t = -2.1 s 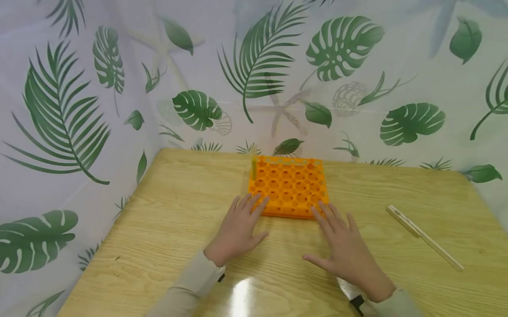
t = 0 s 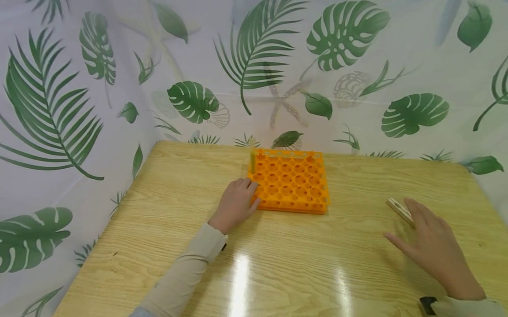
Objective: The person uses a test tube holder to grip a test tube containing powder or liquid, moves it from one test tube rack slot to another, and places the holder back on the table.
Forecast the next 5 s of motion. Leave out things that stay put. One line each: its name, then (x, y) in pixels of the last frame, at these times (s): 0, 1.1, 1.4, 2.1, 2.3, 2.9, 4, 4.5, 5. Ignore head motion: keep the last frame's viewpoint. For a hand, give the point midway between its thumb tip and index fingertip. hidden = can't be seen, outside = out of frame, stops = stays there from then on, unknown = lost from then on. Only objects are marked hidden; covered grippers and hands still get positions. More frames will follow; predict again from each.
wooden test tube holder: (412, 221) (412, 221) (412, 221) (412, 221) (412, 221) (414, 220) (413, 219) (417, 216) (422, 202)
right hand: (390, 211) (396, 211) (399, 210) (403, 213) (403, 214) (406, 215) (408, 219) (411, 216) (416, 201)

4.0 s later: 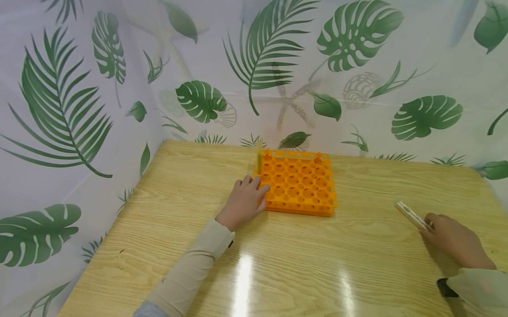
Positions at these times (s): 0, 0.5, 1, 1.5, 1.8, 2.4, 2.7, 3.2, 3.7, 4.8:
wooden test tube holder: (423, 224) (427, 220) (433, 206) (434, 195) (433, 193) (431, 185) (431, 185) (426, 176) (416, 165) (407, 156)
right hand: (417, 224) (421, 220) (426, 206) (425, 197) (428, 200) (429, 191) (428, 192) (425, 186) (420, 184) (412, 174)

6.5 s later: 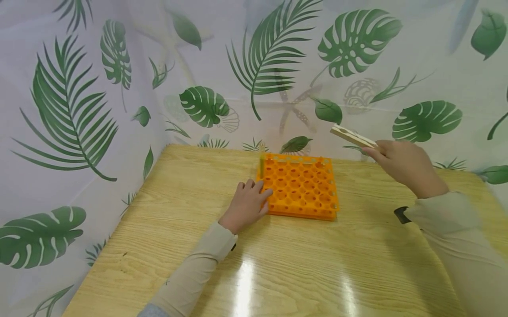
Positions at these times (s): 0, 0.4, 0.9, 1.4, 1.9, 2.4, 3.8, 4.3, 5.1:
wooden test tube holder: (360, 140) (348, 137) (332, 135) (317, 132) (300, 131) (288, 134) (280, 140) stops
right hand: (370, 158) (361, 153) (344, 146) (330, 141) (319, 142) (307, 143) (300, 146) stops

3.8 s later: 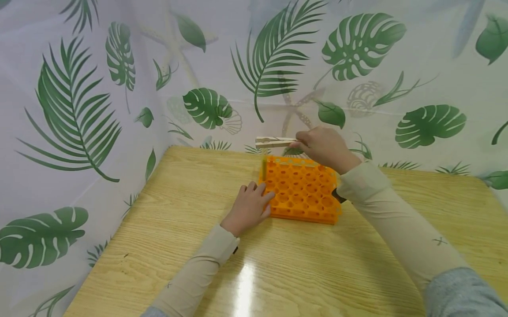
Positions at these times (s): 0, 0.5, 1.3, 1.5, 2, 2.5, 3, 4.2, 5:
wooden test tube holder: (283, 142) (282, 141) (282, 141) (282, 142) (281, 145) (282, 147) (282, 148) (281, 151) (278, 153)
right hand: (303, 148) (302, 148) (302, 148) (302, 149) (301, 151) (300, 152) (299, 153) (296, 154) (294, 156)

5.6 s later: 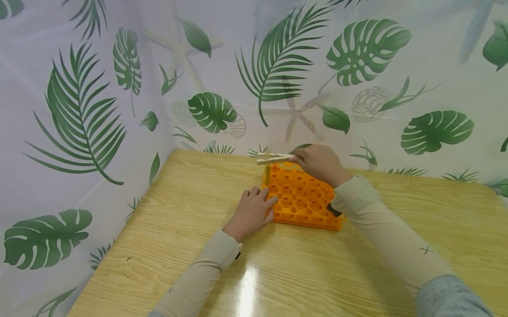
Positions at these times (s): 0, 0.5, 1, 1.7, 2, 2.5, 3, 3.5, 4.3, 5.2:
wooden test tube holder: (282, 158) (282, 159) (283, 162) (282, 165) (284, 166) (284, 169) (284, 169) (284, 169) (283, 170) (287, 160)
right hand: (299, 161) (300, 164) (298, 166) (300, 169) (302, 169) (300, 170) (300, 172) (300, 173) (299, 173) (304, 165)

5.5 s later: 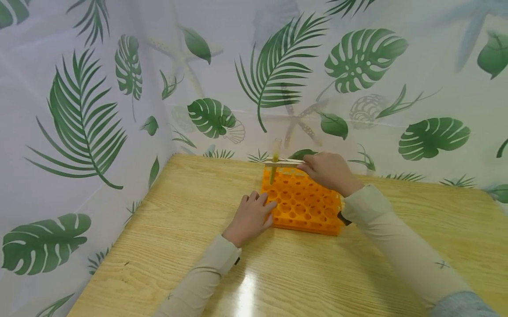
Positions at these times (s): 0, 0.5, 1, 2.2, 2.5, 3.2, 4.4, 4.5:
wooden test tube holder: (289, 163) (294, 161) (296, 161) (307, 158) (310, 158) (316, 158) (327, 160) (329, 160)
test tube with yellow-green contents: (275, 161) (279, 159) (280, 158) (290, 156) (293, 155) (299, 155) (310, 158) (312, 158)
right hand: (308, 169) (312, 167) (314, 167) (324, 165) (328, 165) (334, 165) (344, 168) (345, 169)

